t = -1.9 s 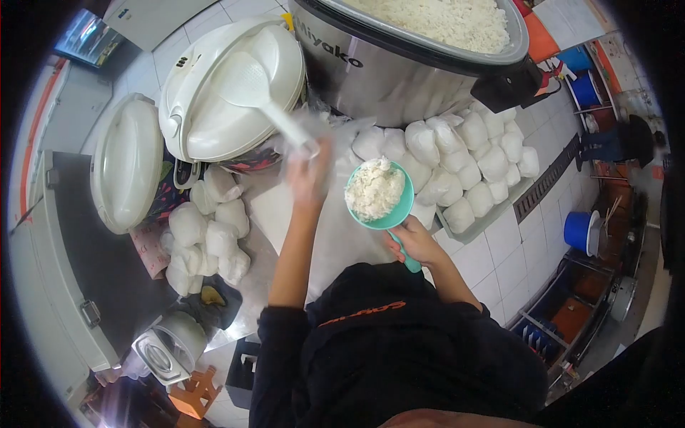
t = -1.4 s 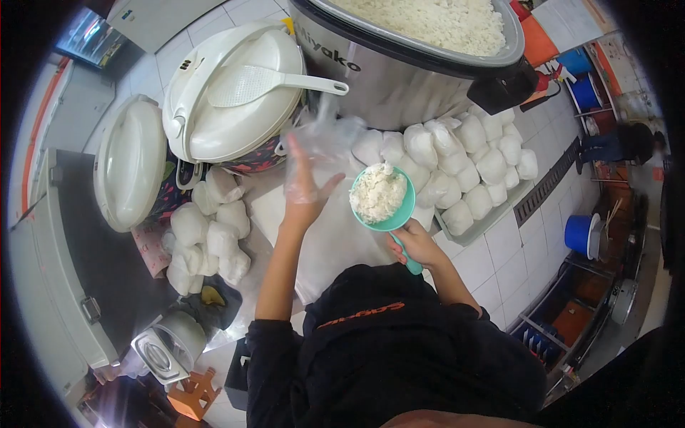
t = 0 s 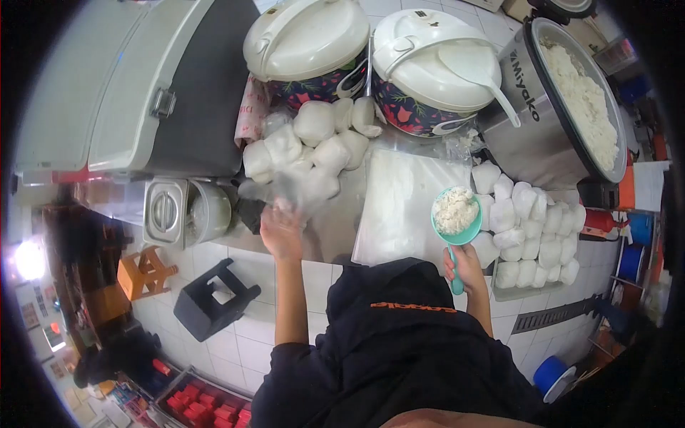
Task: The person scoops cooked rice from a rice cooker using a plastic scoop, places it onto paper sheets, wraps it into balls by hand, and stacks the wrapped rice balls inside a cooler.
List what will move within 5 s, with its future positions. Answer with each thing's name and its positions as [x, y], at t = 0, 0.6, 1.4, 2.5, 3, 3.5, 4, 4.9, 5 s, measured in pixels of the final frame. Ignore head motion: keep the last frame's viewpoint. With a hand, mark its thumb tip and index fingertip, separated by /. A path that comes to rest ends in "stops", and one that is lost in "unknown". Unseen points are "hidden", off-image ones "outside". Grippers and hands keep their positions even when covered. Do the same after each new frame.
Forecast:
teal plastic scoop: [456, 224] [444, 207] [417, 218] [597, 148] stops
clear plastic bag: [294, 195] [291, 206] stops
white paper rice wrapper: [411, 209] [411, 209] [411, 209] [418, 216] [419, 220] [416, 208] [420, 208] [417, 240] [417, 240]
left hand: [263, 216]/[271, 200] [329, 228]/[324, 230] [409, 254]/[388, 198] [406, 237]/[391, 239] [375, 259]/[381, 255] [372, 216]/[367, 222] [413, 241]/[420, 216] [410, 250]/[417, 233] [416, 250]/[422, 234]
right hand: [451, 242]/[446, 245] [455, 223]/[454, 218] [437, 249]/[431, 222] [454, 251]/[456, 235] [450, 266]/[452, 264] [455, 224]/[458, 229] [422, 184]/[420, 163] [424, 248]/[428, 246] [423, 253]/[426, 250]

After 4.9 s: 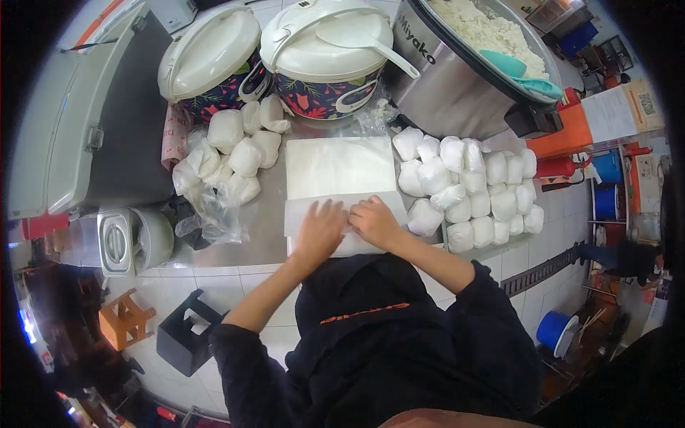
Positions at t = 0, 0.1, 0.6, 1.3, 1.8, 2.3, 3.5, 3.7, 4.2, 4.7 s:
white paper rice wrapper: [345, 220] [345, 221] [342, 211] [341, 207] [341, 197] [337, 191] [265, 195] [113, 207] [115, 115] [168, 109]
left hand: [338, 232]/[339, 212] [344, 231]/[347, 213] [316, 228]/[323, 217] [321, 207]/[320, 198] [323, 207]/[324, 198] [338, 205]/[339, 198] [224, 190]/[240, 154] [119, 250]/[119, 204] [82, 302]/[82, 293] [88, 283]/[93, 278]
right hand: [351, 226]/[354, 223] [352, 232]/[354, 228] [371, 223]/[364, 210] [361, 205]/[366, 197] [356, 212]/[356, 203] [340, 182]/[340, 178] [262, 179]/[257, 171] [101, 185]/[113, 167] [109, 130]/[120, 110] [163, 112]/[173, 107]

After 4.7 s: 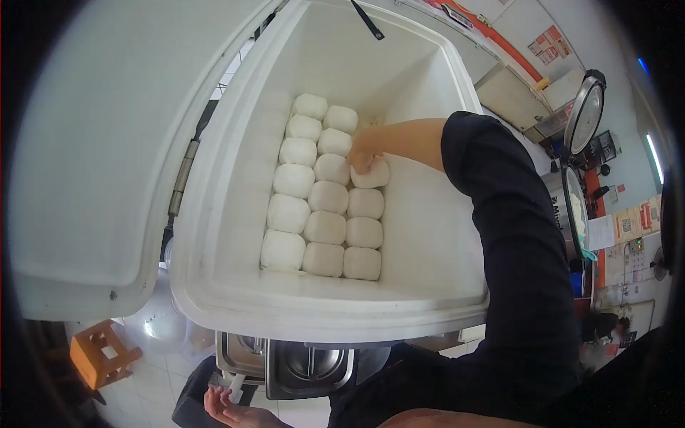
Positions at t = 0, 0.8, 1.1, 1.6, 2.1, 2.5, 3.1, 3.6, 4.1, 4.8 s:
teal plastic scoop: [588, 251] [588, 251] [588, 251] [587, 250] [584, 223] [574, 207] [575, 232] [575, 220] [573, 235] [587, 225]
left hand: [218, 412]/[206, 393] outside/[244, 420] outside/[314, 423] [497, 329]/[496, 321] [495, 312]/[496, 298] stops
right hand: [370, 175]/[363, 168] [346, 167]/[352, 165] [358, 170]/[325, 154] [584, 244]/[586, 242] [586, 226]/[585, 223] [576, 203]/[574, 201] [575, 237]/[572, 231] [576, 224]/[575, 224] [575, 240]/[574, 239] [583, 235]/[585, 238]

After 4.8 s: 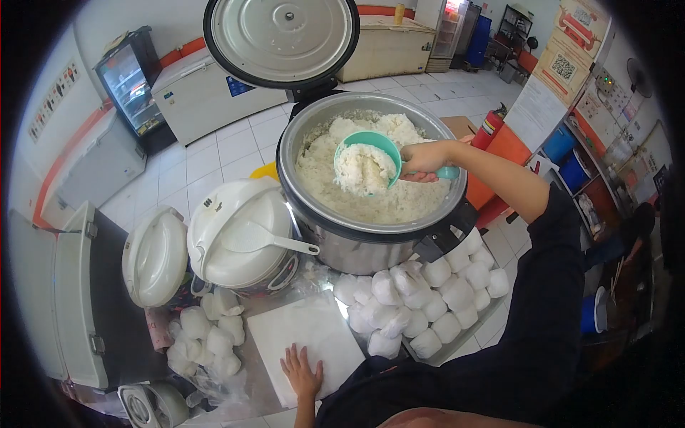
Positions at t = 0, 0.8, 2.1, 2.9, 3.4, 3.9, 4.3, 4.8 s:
teal plastic scoop: [374, 162] [355, 167] [358, 293] [319, 350] [301, 344] [370, 166] stops
right hand: [399, 178]/[413, 179] [379, 188]/[393, 190] [372, 332]/[370, 330] [332, 371]/[309, 358] [326, 378]/[315, 357] [353, 326]/[328, 314] [332, 385]/[332, 378] [358, 385]/[353, 384]

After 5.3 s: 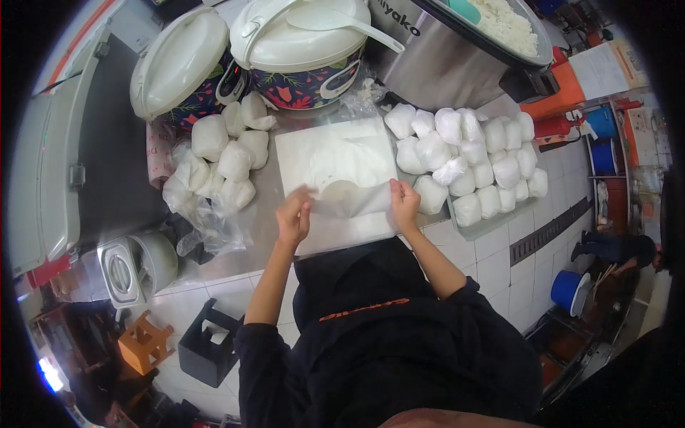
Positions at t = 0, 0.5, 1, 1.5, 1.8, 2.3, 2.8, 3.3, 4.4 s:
white paper rice wrapper: [339, 182] [336, 179] [351, 174] [336, 206] [349, 210] [342, 205] [343, 194] [349, 198] [344, 184]
left hand: [307, 195]/[304, 202] [295, 198]/[290, 197] [336, 190]/[327, 160] [313, 204]/[312, 196] [345, 216]/[352, 197] [326, 223]/[326, 206] [325, 196]/[312, 189] [329, 205]/[329, 198] [334, 184]/[338, 178]
right hand: [391, 181]/[393, 190] [383, 172]/[386, 164] [346, 151]/[345, 137] [353, 211]/[355, 206] [359, 219]/[360, 214] [370, 210]/[366, 197] [367, 193]/[375, 181] [373, 202]/[369, 193] [356, 197]/[345, 187]

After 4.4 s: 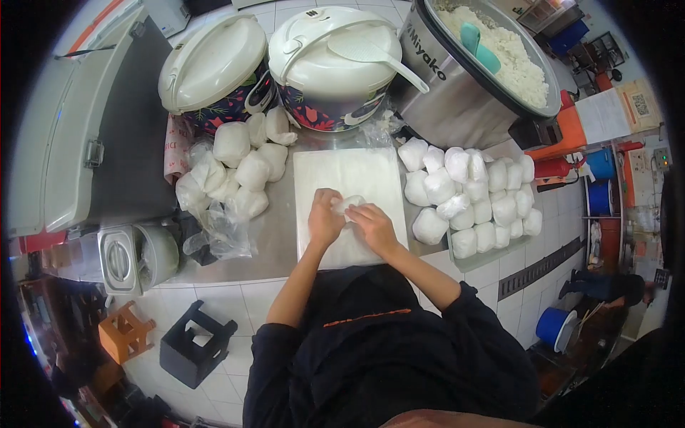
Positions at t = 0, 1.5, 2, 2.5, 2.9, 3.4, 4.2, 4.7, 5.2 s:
teal plastic scoop: [481, 49] [481, 49] [481, 49] [477, 55] [474, 58] [506, 67] [471, 26] [483, 72] [467, 31]
white paper rice wrapper: [349, 209] [159, 105] [159, 106] hidden hidden hidden hidden hidden hidden
left hand: [340, 207]/[343, 202] [91, 307]/[94, 301] [94, 312]/[98, 306] [159, 295]/[161, 294] [351, 234]/[345, 214] [363, 227]/[348, 201] [368, 225]/[355, 200] unknown
right hand: [358, 221]/[350, 211] [162, 108]/[169, 97] [145, 106]/[148, 100] outside [481, 56]/[488, 69] [528, 76]/[526, 78] [490, 32]/[491, 30] [498, 89]/[507, 92] [484, 41]/[485, 36]

